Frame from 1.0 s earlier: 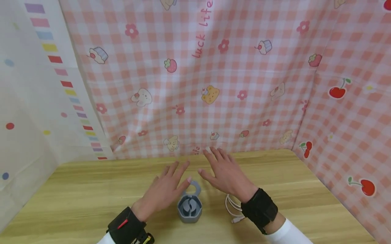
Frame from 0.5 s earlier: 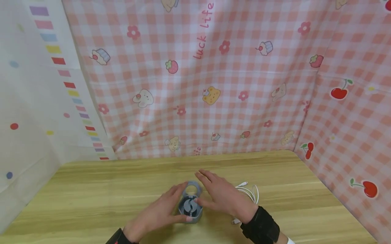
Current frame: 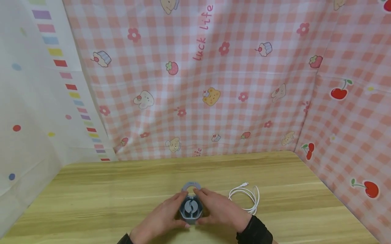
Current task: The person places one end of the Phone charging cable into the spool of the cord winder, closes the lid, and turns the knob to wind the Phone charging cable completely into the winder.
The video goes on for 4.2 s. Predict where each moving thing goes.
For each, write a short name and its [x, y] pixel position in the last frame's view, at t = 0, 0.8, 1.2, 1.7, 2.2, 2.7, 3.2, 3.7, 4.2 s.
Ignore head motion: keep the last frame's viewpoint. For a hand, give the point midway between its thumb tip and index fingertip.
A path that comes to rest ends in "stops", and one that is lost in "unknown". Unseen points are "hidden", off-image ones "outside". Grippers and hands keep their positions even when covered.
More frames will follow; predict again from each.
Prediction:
gray hexagonal cord winder: [191, 208] [193, 203] [196, 195] [196, 192] [202, 204] [204, 203] [203, 199] stops
left hand: [189, 204] [193, 200] [194, 191] [192, 187] [198, 195] [200, 195] [198, 193] stops
right hand: [193, 201] [194, 201] [198, 193] [201, 188] [202, 197] [199, 196] [197, 195] [198, 191] [197, 191]

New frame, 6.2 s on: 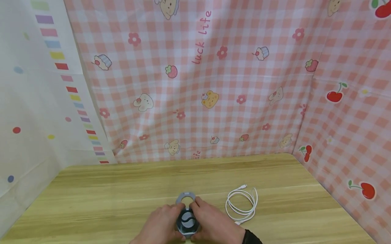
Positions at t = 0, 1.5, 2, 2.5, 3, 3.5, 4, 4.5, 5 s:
gray hexagonal cord winder: [188, 221] [196, 225] stops
white phone charging cable: [241, 204] [238, 205] [240, 205] [241, 204] [234, 204] [227, 205] [222, 212] [222, 202] [219, 211]
left hand: [185, 223] [218, 208] [234, 221] [231, 221] [229, 213] [218, 189] [212, 185] [195, 176] [208, 188]
right hand: [188, 219] [238, 215] [246, 218] [245, 220] [236, 212] [221, 190] [215, 187] [223, 177] [210, 183]

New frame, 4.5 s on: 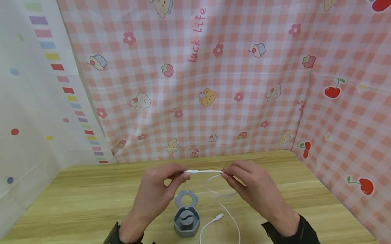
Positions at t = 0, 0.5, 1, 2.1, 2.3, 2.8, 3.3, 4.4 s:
white phone charging cable: [219, 200] [216, 209] [216, 191] [221, 193] [215, 178] [207, 186] [196, 173] [196, 188]
left hand: [191, 174] [205, 185] [178, 175] [176, 175] [180, 179] [195, 190] [156, 176] [173, 188]
right hand: [219, 175] [207, 181] [218, 175] [214, 181] [214, 185] [212, 189] [229, 180] [215, 194]

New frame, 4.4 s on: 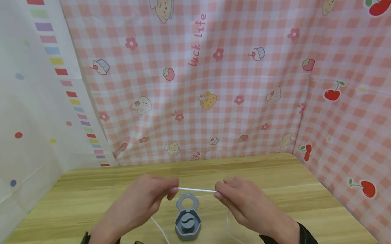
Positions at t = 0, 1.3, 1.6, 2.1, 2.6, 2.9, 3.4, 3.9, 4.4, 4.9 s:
white phone charging cable: [197, 190] [195, 192] [206, 193] [203, 202] [193, 183] [207, 201] [200, 193] [198, 194] [203, 205] [191, 180]
left hand: [174, 191] [168, 189] [194, 200] [190, 202] [163, 185] [196, 204] [175, 191] [178, 192] [192, 203] [155, 180]
right hand: [216, 197] [221, 199] [214, 201] [212, 205] [226, 193] [215, 202] [220, 200] [219, 199] [212, 207] [232, 194]

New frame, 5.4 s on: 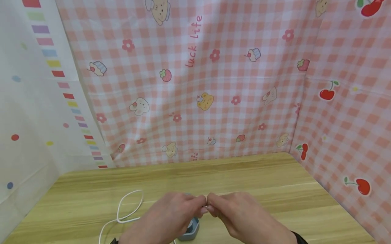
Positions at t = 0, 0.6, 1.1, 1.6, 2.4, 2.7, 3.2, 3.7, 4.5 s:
white phone charging cable: [125, 218] [195, 171] [173, 193] [179, 203] [206, 231] [203, 190] [211, 180] [214, 210] [244, 168]
left hand: [201, 209] [143, 178] [129, 175] [160, 185] [199, 202] [183, 193] [154, 181] [205, 207] [172, 189]
right hand: [209, 209] [256, 172] [279, 179] [257, 211] [200, 202] [220, 194] [255, 184] [210, 215] [273, 167]

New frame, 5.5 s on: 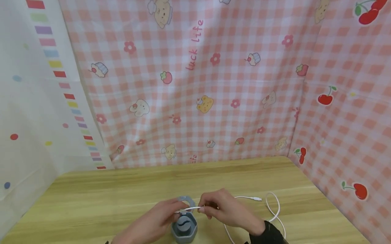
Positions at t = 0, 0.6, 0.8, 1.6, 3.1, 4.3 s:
left hand: [186, 210] [170, 221] [169, 222] [182, 228] [184, 235] [189, 231]
right hand: [198, 209] [191, 214] [189, 214] [192, 218] [191, 218] [197, 220]

